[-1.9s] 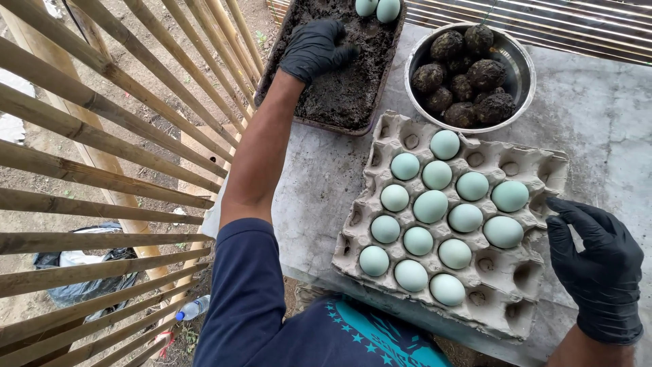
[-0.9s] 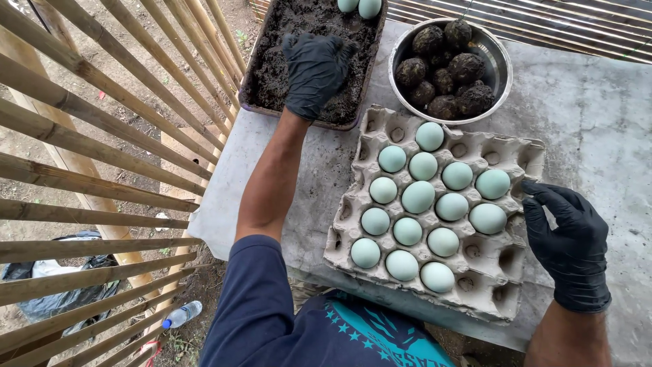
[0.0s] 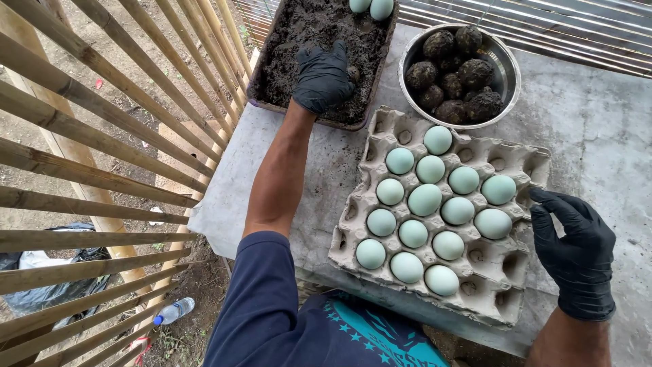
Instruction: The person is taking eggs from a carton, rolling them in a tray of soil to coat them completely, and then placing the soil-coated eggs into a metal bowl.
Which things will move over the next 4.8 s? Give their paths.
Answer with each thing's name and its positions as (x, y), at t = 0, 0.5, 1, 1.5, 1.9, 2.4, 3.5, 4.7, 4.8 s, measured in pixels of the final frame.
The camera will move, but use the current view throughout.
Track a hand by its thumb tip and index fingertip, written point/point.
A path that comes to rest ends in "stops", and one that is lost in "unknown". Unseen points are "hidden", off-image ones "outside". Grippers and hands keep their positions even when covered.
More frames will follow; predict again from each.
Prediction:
soil-coated egg: (351, 74) (351, 74) (347, 71) (343, 50) (348, 57) (350, 76) (345, 47) (359, 64) (359, 66)
left hand: (352, 79)/(340, 42) (351, 87)/(342, 44) (350, 78)/(339, 60) (348, 50)/(339, 25) (360, 47)/(337, 55) (352, 45)/(340, 58) (337, 51)/(338, 37) (368, 55)/(359, 65) (373, 65)/(355, 77)

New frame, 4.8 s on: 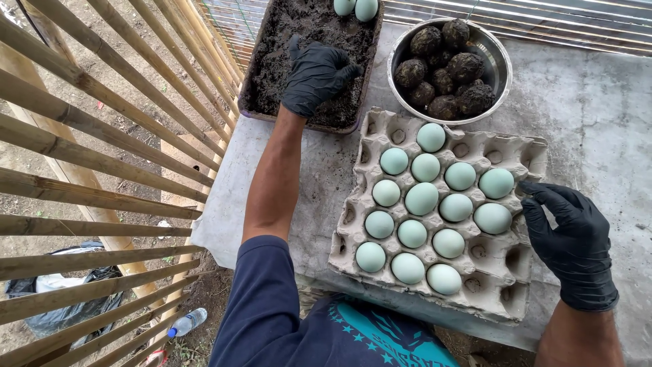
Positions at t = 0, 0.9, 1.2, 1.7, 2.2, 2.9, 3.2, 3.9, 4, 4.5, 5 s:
soil-coated egg: (346, 69) (344, 84) (339, 82) (337, 78) (323, 50) (336, 54) (338, 69) (337, 81) (335, 80) (321, 54) (333, 66)
left hand: (360, 67)/(343, 80) (340, 58)/(342, 65) (333, 96)/(337, 83) (338, 80)/(328, 81) (320, 46)/(313, 23) (342, 51)/(331, 59) (348, 62)/(336, 59) (331, 91)/(324, 81) (331, 84)/(322, 79) (314, 49)/(310, 29) (332, 54)/(330, 52)

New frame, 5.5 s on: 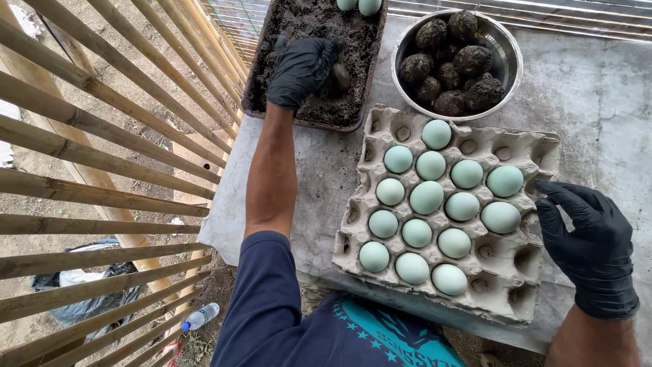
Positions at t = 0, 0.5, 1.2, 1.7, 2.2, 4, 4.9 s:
soil-coated egg: (338, 77) (338, 81) (332, 81) (391, 52) (446, 46) (443, 58) (443, 58)
duck egg: (346, 3) (346, 3) (346, 3) (346, 3) (346, 3) (334, 8) (333, 76)
left hand: (338, 47)/(328, 65) (338, 90)/(331, 85) (338, 84)/(331, 78) (400, 62)/(397, 40) (445, 57)/(447, 32) (341, 17)/(335, 2) (297, 40)/(309, 61)
right hand: (544, 198)/(541, 182) (542, 198)/(539, 182) (543, 197)/(539, 182) (546, 198)/(544, 183) (544, 198)/(542, 182) (555, 197)/(551, 182) (559, 194)/(558, 181)

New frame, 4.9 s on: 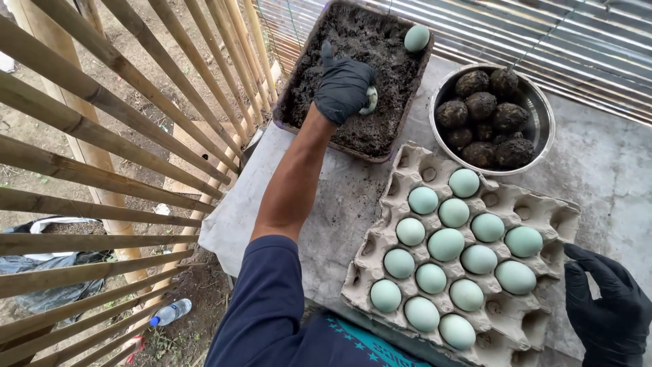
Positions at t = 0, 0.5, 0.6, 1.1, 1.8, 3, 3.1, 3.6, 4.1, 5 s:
duck egg: (369, 99) (369, 80) (368, 74) (375, 97) (375, 100) (382, 84) (382, 89) (383, 109) (379, 121) (370, 66)
left hand: (338, 56)/(346, 79) (373, 65)/(345, 27) (361, 43)/(359, 39) (385, 75)/(378, 84) (376, 107)/(373, 97) (390, 74)/(379, 76) (393, 78)/(364, 85) (396, 99)/(379, 100) (383, 120)/(377, 102) (368, 76)/(367, 64)

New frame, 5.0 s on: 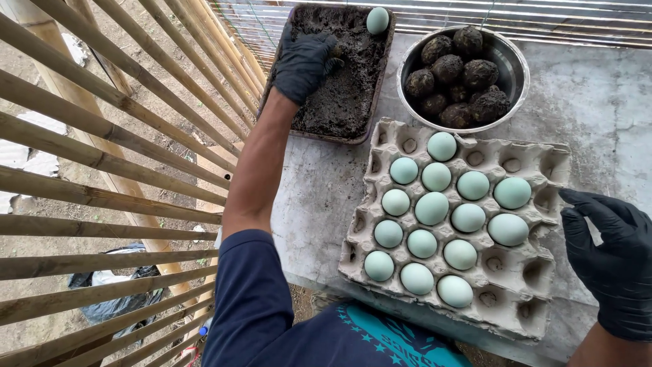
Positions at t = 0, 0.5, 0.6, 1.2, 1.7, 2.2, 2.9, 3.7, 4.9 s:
left hand: (339, 64)/(336, 52) (363, 135)/(378, 124) (363, 134)/(375, 128) (349, 105)/(351, 70) (351, 98)/(353, 98) (374, 95)/(378, 92) (360, 86)/(352, 91) (314, 127)/(325, 116) (360, 122)/(347, 86)
right hand: (570, 206)/(567, 192) (561, 206)/(558, 191) (560, 206)/(557, 191) (558, 202)/(553, 189) (555, 209)/(553, 194) (549, 206)/(546, 192) (559, 205)/(557, 190) (552, 212)/(549, 195) (551, 204)/(545, 193)

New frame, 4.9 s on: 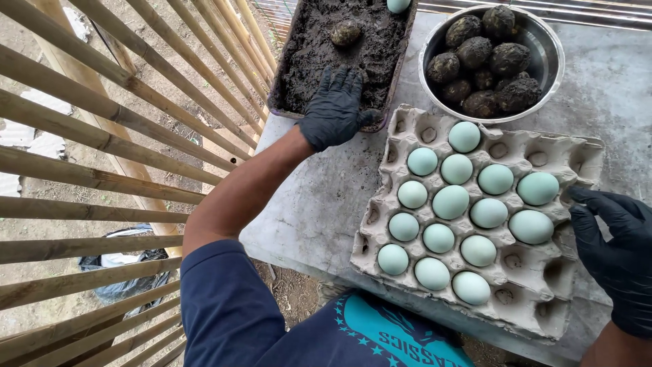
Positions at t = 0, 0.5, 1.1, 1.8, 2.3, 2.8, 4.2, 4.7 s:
duck egg: (345, 34) (345, 34) (358, 38) (357, 63) (364, 82) (362, 86) (360, 60) (359, 71)
left hand: (377, 110)/(363, 70) (387, 101)/(380, 77) (359, 40)/(361, 28) (367, 38)/(356, 58) (358, 74)/(375, 69) (363, 95)/(365, 74) (352, 47)/(357, 39) (364, 69)/(358, 51)
right hand: (580, 203)/(574, 191) (574, 205)/(570, 192) (581, 209)/(580, 192) (576, 208)/(572, 192) (576, 206)/(571, 193) (573, 210)/(567, 194) outside unknown

